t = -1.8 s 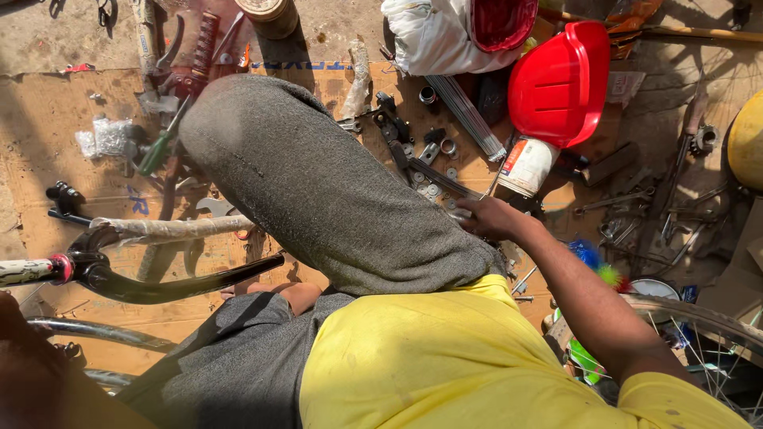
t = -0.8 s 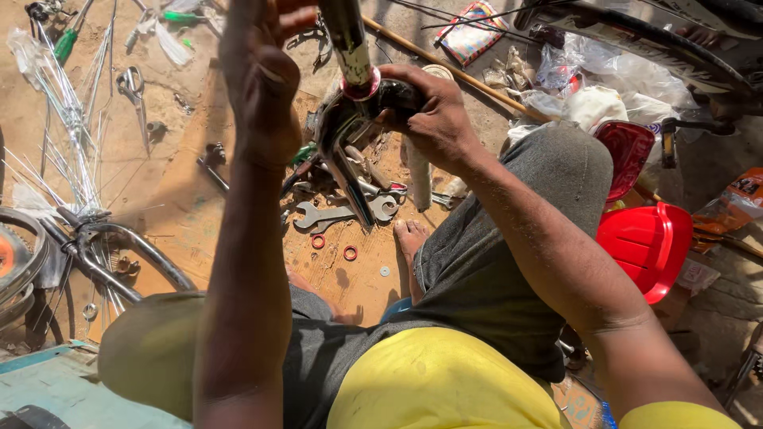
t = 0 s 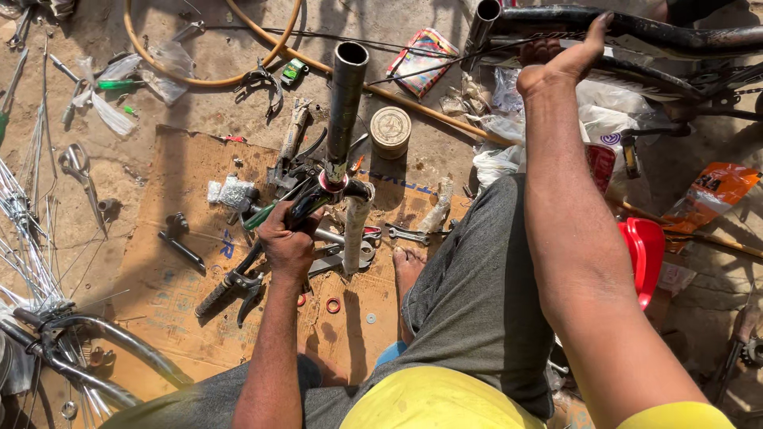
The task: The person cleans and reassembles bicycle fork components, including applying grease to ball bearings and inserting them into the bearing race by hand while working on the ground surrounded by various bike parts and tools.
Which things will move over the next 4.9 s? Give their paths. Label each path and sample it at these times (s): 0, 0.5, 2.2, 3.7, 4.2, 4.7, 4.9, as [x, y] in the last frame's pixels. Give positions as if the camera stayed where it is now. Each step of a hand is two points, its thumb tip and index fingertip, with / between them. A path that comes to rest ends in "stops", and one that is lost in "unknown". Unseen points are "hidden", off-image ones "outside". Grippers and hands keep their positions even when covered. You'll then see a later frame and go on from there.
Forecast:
black bicycle fork with one wrapped leg: [334, 191] [404, 158] [204, 172] [220, 226] stops
black bicycle frame: [626, 33] [648, 5] hidden hidden hidden hidden hidden
left hand: [322, 211]/[311, 210] [389, 177]/[379, 179] [125, 173]/[129, 178] [190, 223]/[181, 221] unknown
right hand: [601, 20]/[572, 19] [678, 0]/outside [510, 80]/[505, 30] [505, 233]/[516, 200] [475, 373]/[476, 338] [517, 251]/[545, 213] [475, 198]/[486, 164]

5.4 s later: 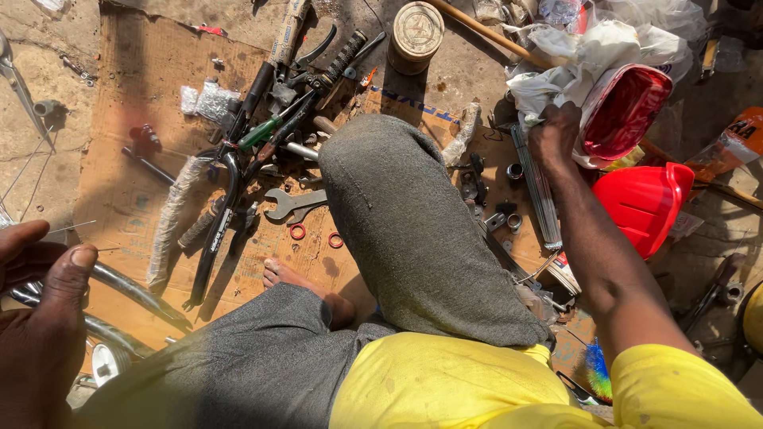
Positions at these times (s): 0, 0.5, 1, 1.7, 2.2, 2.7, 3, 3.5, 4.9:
small brown grease jar: [411, 49] [411, 49] [411, 49] [340, 121] [258, 203] [282, 216] [289, 214] [313, 221] [374, 234]
round cream jar lid: [418, 29] [418, 29] [418, 29] [353, 106] [294, 176] [393, 135] [407, 148] stops
left hand: [80, 257]/[46, 245] [69, 285]/[23, 270] [54, 287]/[10, 278] [132, 243]/[41, 228] [202, 211]/[246, 173] [213, 223]/[263, 188] [219, 221]/[265, 188] [265, 209]/[314, 194] [288, 193]/[369, 194]
right hand: [537, 126]/[543, 118] [521, 136]/[529, 129] [449, 109]/[465, 76] unknown

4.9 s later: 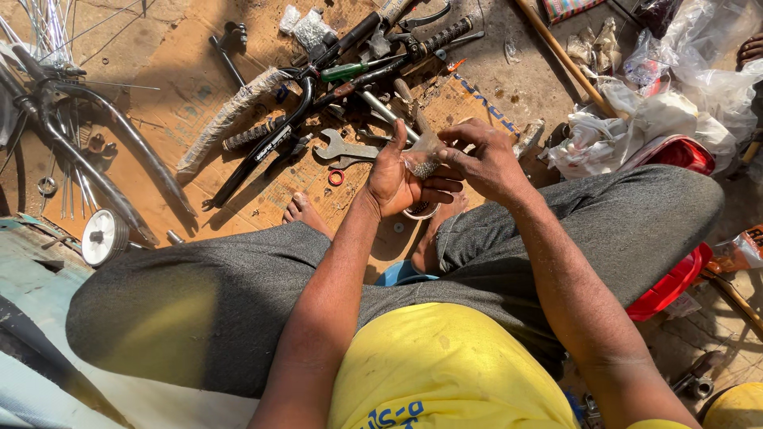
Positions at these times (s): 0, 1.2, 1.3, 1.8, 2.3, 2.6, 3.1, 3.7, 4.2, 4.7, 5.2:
small clear ball bearing packet: [423, 155] [431, 141] [431, 143] [429, 151] [428, 149] [430, 149] [429, 150] [428, 152] [421, 183] [429, 191] hidden
left hand: [391, 121]/[455, 156] [430, 160]/[420, 148] [431, 161]/[420, 144] [430, 158]/[424, 155] [428, 152]/[423, 151] [427, 152]/[423, 149] [425, 151]/[419, 151] [426, 150]/[420, 148] [336, 93]/[336, 104] [350, 143]/[349, 139] [327, 172]/[323, 173]
right hand: [442, 151]/[444, 135] [441, 141]/[433, 140] [437, 143]/[432, 141] [442, 137]/[433, 145] [432, 143]/[426, 153] [433, 144]/[425, 149] [434, 146]/[426, 153] [430, 150]/[424, 153] [425, 173]/[426, 178] [436, 196]/[439, 186] [443, 138]/[437, 150]

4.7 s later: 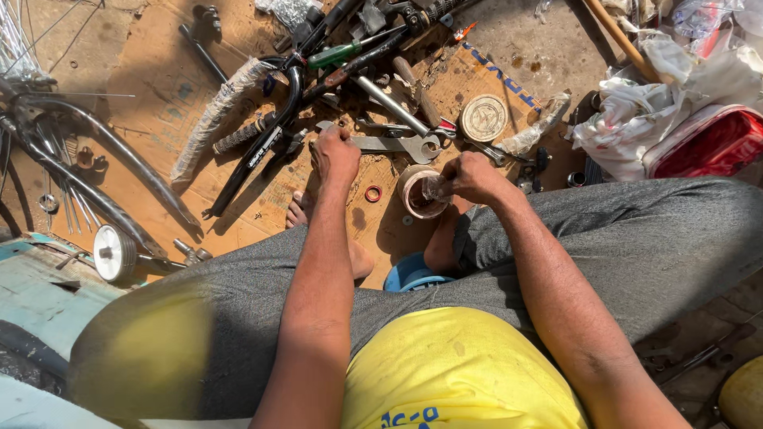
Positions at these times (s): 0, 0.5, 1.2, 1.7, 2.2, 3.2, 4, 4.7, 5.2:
red bearing race ring: [341, 182] [337, 176] [413, 176] [442, 194] [448, 196] [451, 211] [452, 211] [428, 199] [425, 198]
handful of steel ball bearings: hidden [454, 158] [436, 182] [435, 181] [435, 180] hidden hidden [429, 177] [422, 177]
left hand: [348, 142]/[346, 139] [328, 173]/[324, 174] [390, 163]/[399, 160] [419, 168]/[431, 176] [421, 174]/[428, 180] [419, 196]/[423, 193] [424, 201]/[426, 197] [402, 177]/[412, 178] [403, 174]/[410, 177]
right hand: [442, 194]/[444, 182] [443, 134]/[439, 147] [453, 147]/[435, 140] [482, 150]/[434, 145] [476, 157]/[425, 146] [449, 166]/[430, 148] [449, 158]/[428, 146] [465, 155]/[423, 147] [451, 159]/[410, 148]

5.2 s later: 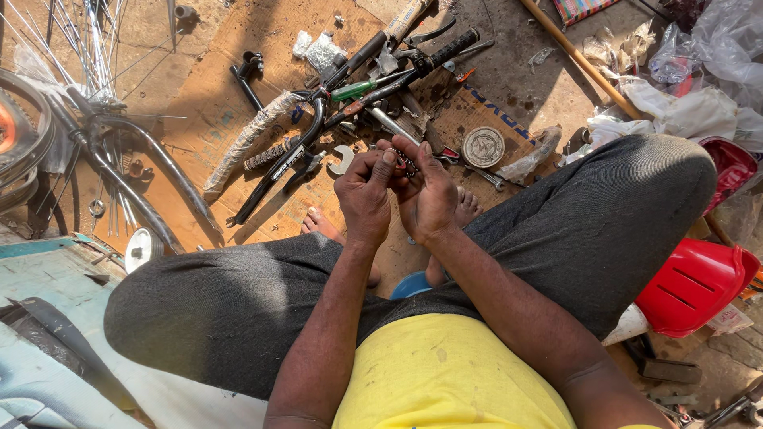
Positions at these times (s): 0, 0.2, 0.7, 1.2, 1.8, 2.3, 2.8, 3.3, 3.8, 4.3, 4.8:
handful of steel ball bearings: [408, 164] [407, 166] [432, 158] [408, 167] [409, 164] [411, 164] [413, 161] [413, 166] stops
right hand: [432, 147]/[398, 140] [426, 148]/[395, 140] [444, 140]/[426, 136] [437, 146]/[399, 140] [427, 141]/[401, 139] [424, 148]/[402, 139] [436, 143]/[408, 139] [439, 147]/[408, 143] [430, 150]/[398, 142] [422, 143]/[403, 138] [429, 142]/[415, 135]

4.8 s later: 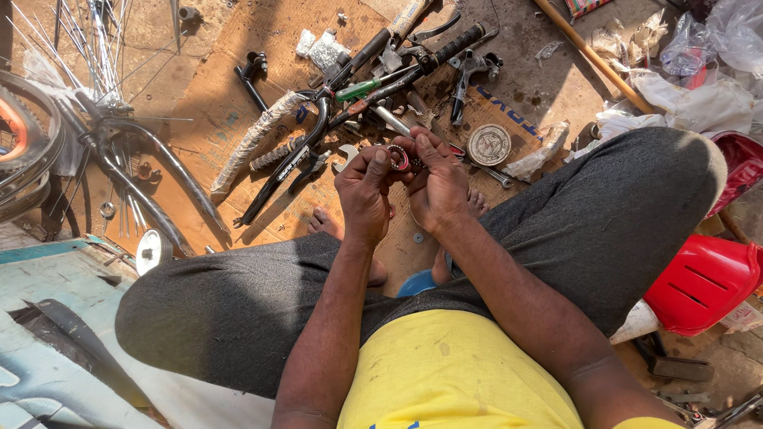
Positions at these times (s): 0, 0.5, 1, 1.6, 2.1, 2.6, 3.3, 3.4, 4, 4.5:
red bearing race ring: [397, 157] [398, 161] [400, 159] [396, 157] [398, 158] [397, 159] [384, 166] [384, 167] [387, 168] [394, 168]
handful of steel ball bearings: [415, 163] [410, 163] [417, 162] [412, 163] [410, 163] [401, 161] [384, 166] [384, 167] [387, 168] [394, 168]
left hand: [379, 153]/[392, 155] [392, 155]/[398, 160] [392, 163]/[396, 163] [387, 154]/[395, 160] [394, 161]/[397, 163] [389, 165]/[393, 163] [360, 166]/[374, 171] [359, 165]/[373, 170] [363, 166]/[377, 172] [376, 168]/[385, 171]
right hand: [432, 137]/[417, 131] [432, 143]/[400, 137] [427, 134]/[411, 133] [439, 141]/[403, 137] [436, 140]/[401, 135] [421, 150]/[405, 133] [416, 158]/[404, 134] [415, 159]/[403, 134] [417, 155]/[404, 136] [422, 155]/[406, 136]

